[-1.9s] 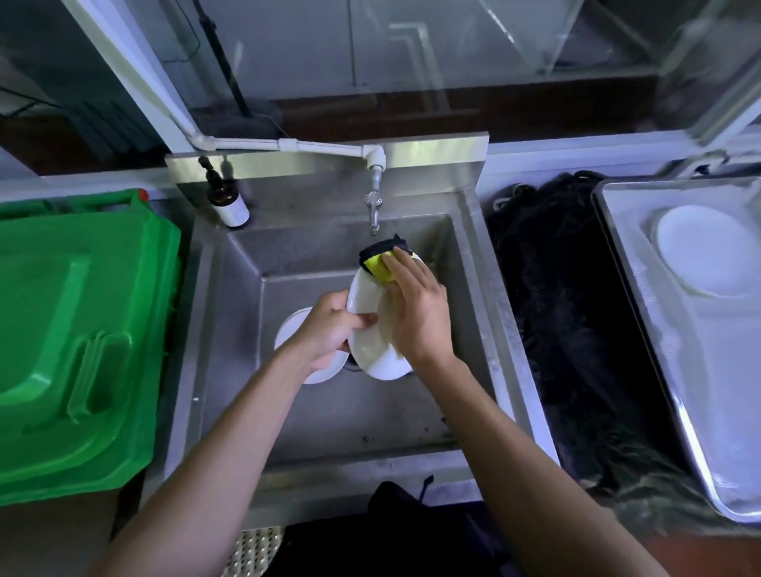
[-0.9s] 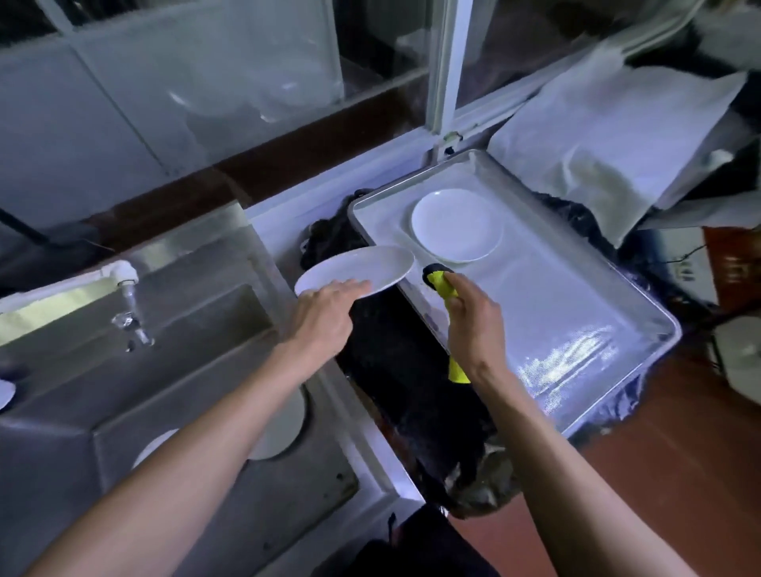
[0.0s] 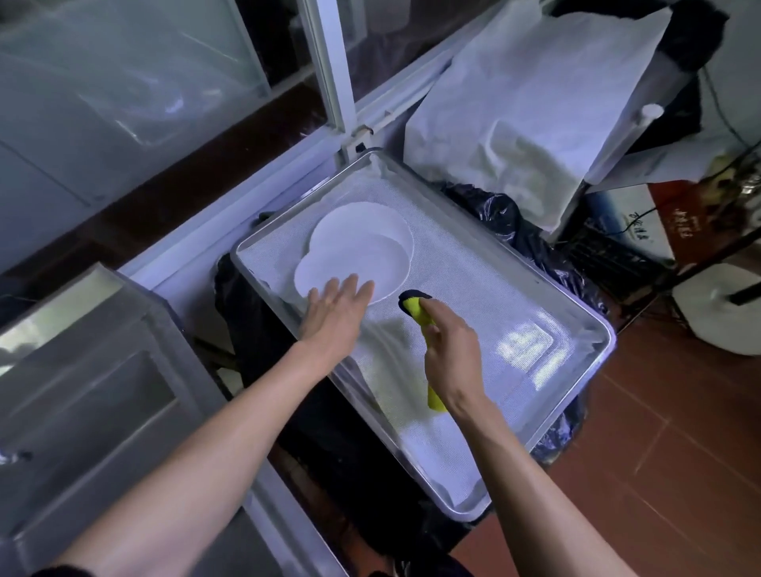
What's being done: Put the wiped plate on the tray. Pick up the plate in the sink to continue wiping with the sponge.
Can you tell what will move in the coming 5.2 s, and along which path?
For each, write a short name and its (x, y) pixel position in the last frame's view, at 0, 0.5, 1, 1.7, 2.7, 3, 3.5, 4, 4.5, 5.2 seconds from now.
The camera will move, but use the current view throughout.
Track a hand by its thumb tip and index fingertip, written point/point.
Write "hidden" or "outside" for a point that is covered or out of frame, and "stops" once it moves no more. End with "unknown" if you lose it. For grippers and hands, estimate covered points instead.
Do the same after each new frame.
yellow and black sponge cloth: (427, 340) (431, 330) (432, 333) (282, 392) (97, 563) (116, 533) (161, 499) (176, 489) (180, 496) (196, 514)
round white plate: (352, 271) (360, 246) stops
left hand: (340, 317)/(367, 276) (357, 301)/(375, 255) (366, 297)/(375, 258) (236, 396)/(241, 375) outside outside/(109, 554) (131, 536)/(140, 522) (165, 517)/(162, 506) (157, 527)/(156, 515) (181, 536)/(182, 522)
right hand: (434, 327)/(416, 314) (438, 315)/(421, 307) (439, 317)/(420, 304) (281, 371)/(252, 360) (102, 549)/(69, 535) (119, 522)/(91, 509) (170, 490)/(137, 481) (182, 476)/(151, 472) (178, 481)/(162, 474) (191, 499)/(179, 488)

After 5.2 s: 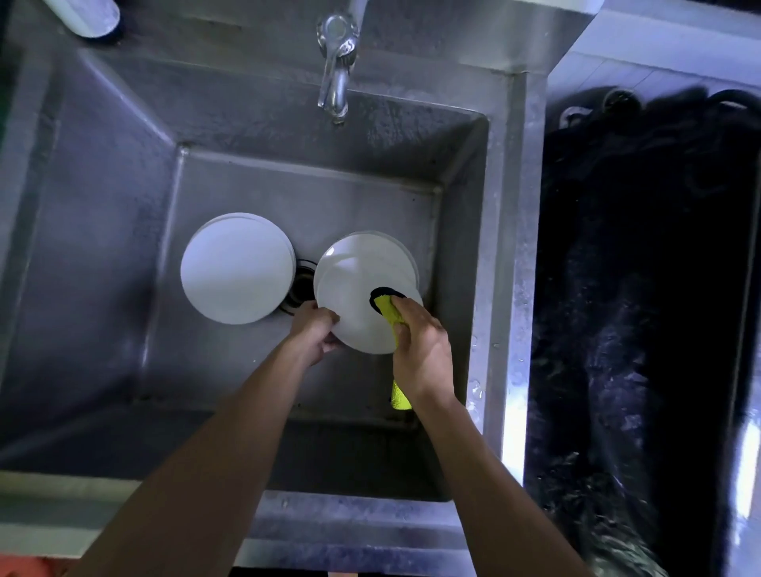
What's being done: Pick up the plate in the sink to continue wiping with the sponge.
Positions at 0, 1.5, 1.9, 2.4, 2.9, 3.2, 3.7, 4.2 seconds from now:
yellow and black sponge cloth: (395, 339) (211, 247) (154, 184) (330, 194) (267, 259) (170, 243) outside (282, 156)
round white plate: (367, 294) (292, 288) (263, 299) (215, 268) (225, 240) (189, 222) (236, 307) (201, 272)
left hand: (335, 321)/(337, 305) (175, 316)/(205, 284) (121, 338)/(167, 298) (101, 331)/(129, 284) (120, 285)/(127, 234) (45, 304)/(94, 233) (54, 361)/(123, 309) (69, 350)/(126, 283)
right hand: (401, 321)/(394, 297) (221, 306)/(178, 214) (186, 252)/(114, 105) (327, 224)/(333, 124) (263, 328)/(248, 220) (173, 305)/(137, 193) outside (268, 177)/(279, 54)

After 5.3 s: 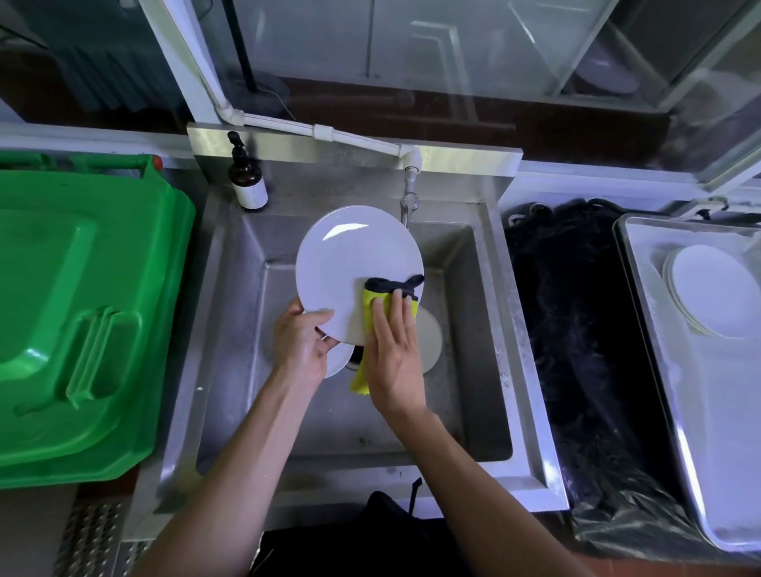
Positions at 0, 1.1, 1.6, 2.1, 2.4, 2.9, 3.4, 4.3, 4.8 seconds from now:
yellow and black sponge cloth: (383, 326) (406, 301) (404, 296) (392, 296) (398, 303) (426, 299) (474, 277) (497, 317) (475, 330)
round white plate: (359, 276) (347, 303) (344, 310) (339, 311) (348, 308) (380, 309) (434, 284) (431, 292) (445, 300)
left hand: (333, 318)/(331, 294) (305, 332)/(314, 313) (301, 331)/(310, 309) (298, 331)/(310, 308) (307, 322)/(317, 300) (333, 310)/(350, 303) (363, 305)/(373, 308) (425, 298)/(425, 290) (438, 310)/(431, 297)
right hand: (376, 335)/(382, 301) (414, 274)/(431, 247) (422, 258)/(429, 248) (392, 303)/(412, 244) (393, 301)/(417, 254) (423, 298)/(440, 255) (482, 276)/(489, 250) (510, 323)/(500, 286) (477, 326)/(472, 283)

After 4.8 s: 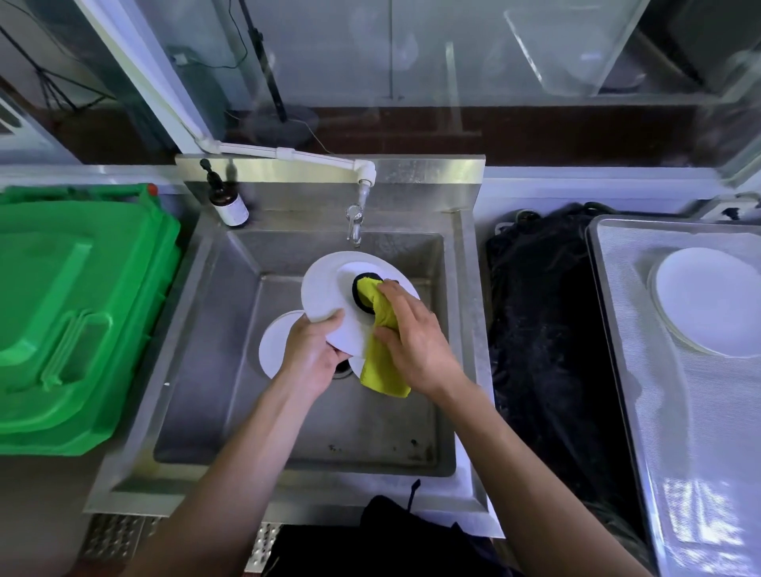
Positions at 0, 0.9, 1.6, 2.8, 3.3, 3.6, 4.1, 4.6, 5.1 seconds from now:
yellow and black sponge cloth: (380, 334) (376, 333) (417, 311) (375, 315) (404, 328) (384, 331) (375, 336) (380, 342) (383, 315)
round white plate: (359, 305) (352, 302) (381, 341) (398, 367) (382, 347) (380, 335) (363, 318) (347, 310) (331, 307)
left hand: (346, 313)/(350, 302) (343, 317)/(350, 310) (361, 366)/(366, 342) (377, 384)/(381, 367) (374, 363)/(373, 349) (364, 341)/(372, 335) (348, 323)/(358, 315) (335, 324)/(337, 314) (319, 336)/(320, 316)
right hand: (382, 330)/(380, 287) (381, 348)/(384, 306) (423, 293)/(420, 266) (385, 325)/(370, 288) (407, 316)/(410, 286) (387, 330)/(386, 299) (385, 365)/(373, 315) (390, 363)/(385, 314) (389, 301)/(391, 271)

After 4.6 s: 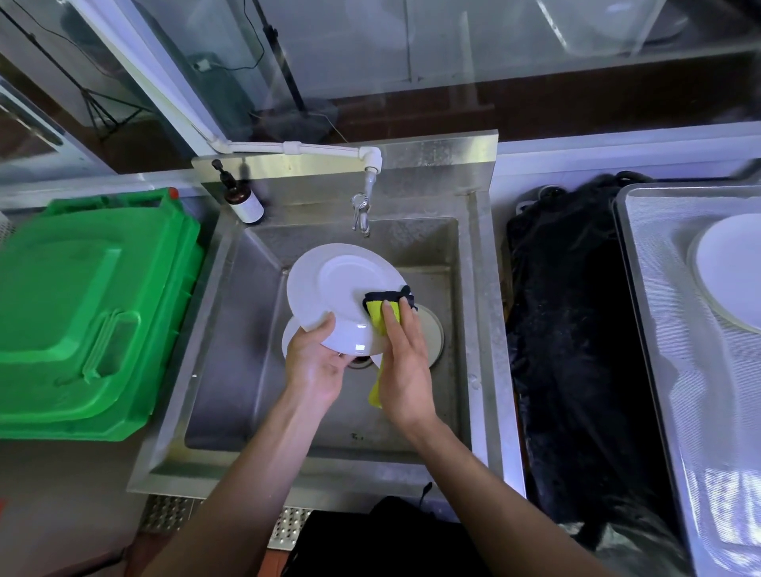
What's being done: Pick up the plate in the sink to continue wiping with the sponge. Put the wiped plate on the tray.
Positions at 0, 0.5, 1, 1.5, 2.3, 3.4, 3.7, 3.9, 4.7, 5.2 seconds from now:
yellow and black sponge cloth: (384, 332) (387, 304) (359, 290) (379, 312) (729, 410) outside outside outside outside (477, 342)
round white plate: (348, 300) (332, 298) (339, 320) (351, 296) (642, 274) outside outside stops
left hand: (337, 315)/(341, 305) (320, 327)/(325, 307) (334, 337)/(340, 331) (342, 312)/(352, 311) (592, 290)/(666, 282) (703, 330)/outside (718, 330)/outside (742, 344)/outside (636, 340)/(634, 311) (406, 331)/(412, 309)
right hand: (395, 353)/(388, 303) (392, 290)/(394, 259) (364, 287)/(365, 250) (390, 310)/(379, 268) outside/(755, 337) outside outside outside outside (487, 331)/(470, 294)

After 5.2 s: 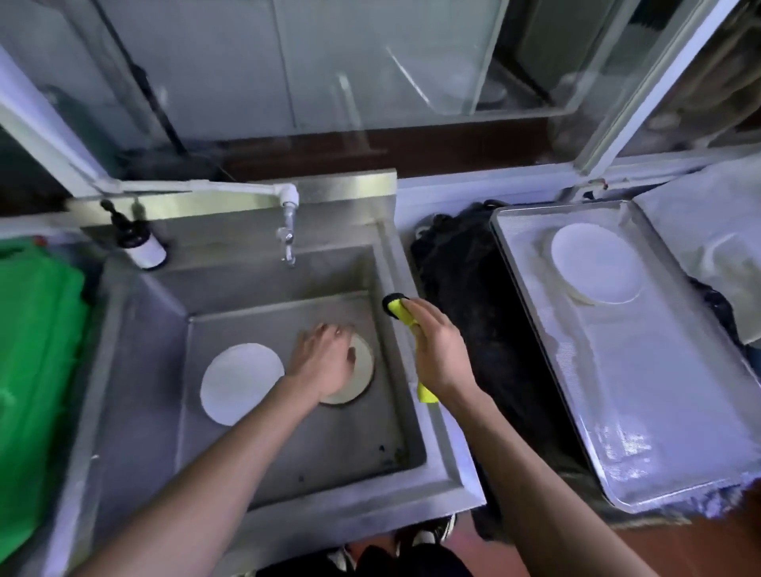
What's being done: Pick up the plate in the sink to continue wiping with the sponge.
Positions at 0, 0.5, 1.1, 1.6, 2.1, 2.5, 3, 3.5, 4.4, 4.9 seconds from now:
yellow and black sponge cloth: (417, 343) (341, 362) (327, 352) (333, 356) (336, 368) (342, 377) (348, 381) (321, 370) (239, 343) (208, 323)
round white plate: (344, 368) (344, 368) (344, 368) (344, 368) (334, 367) (336, 370) (336, 369) (311, 374) (290, 350) (283, 348)
left hand: (350, 348)/(350, 329) (269, 381)/(273, 371) (285, 370)/(292, 367) (302, 372)/(306, 368) (303, 375)/(305, 368) (307, 384)/(307, 376) (315, 388)/(320, 374) (286, 392)/(295, 372) (237, 393)/(245, 366) (224, 390)/(233, 366)
right hand: (424, 331)/(405, 303) (351, 358)/(323, 325) (337, 347)/(316, 323) (342, 351)/(318, 329) (342, 362)/(324, 343) (347, 371)/(335, 351) (352, 373)/(340, 354) (329, 362)/(303, 342) (247, 371)/(237, 332) (221, 347)/(205, 299)

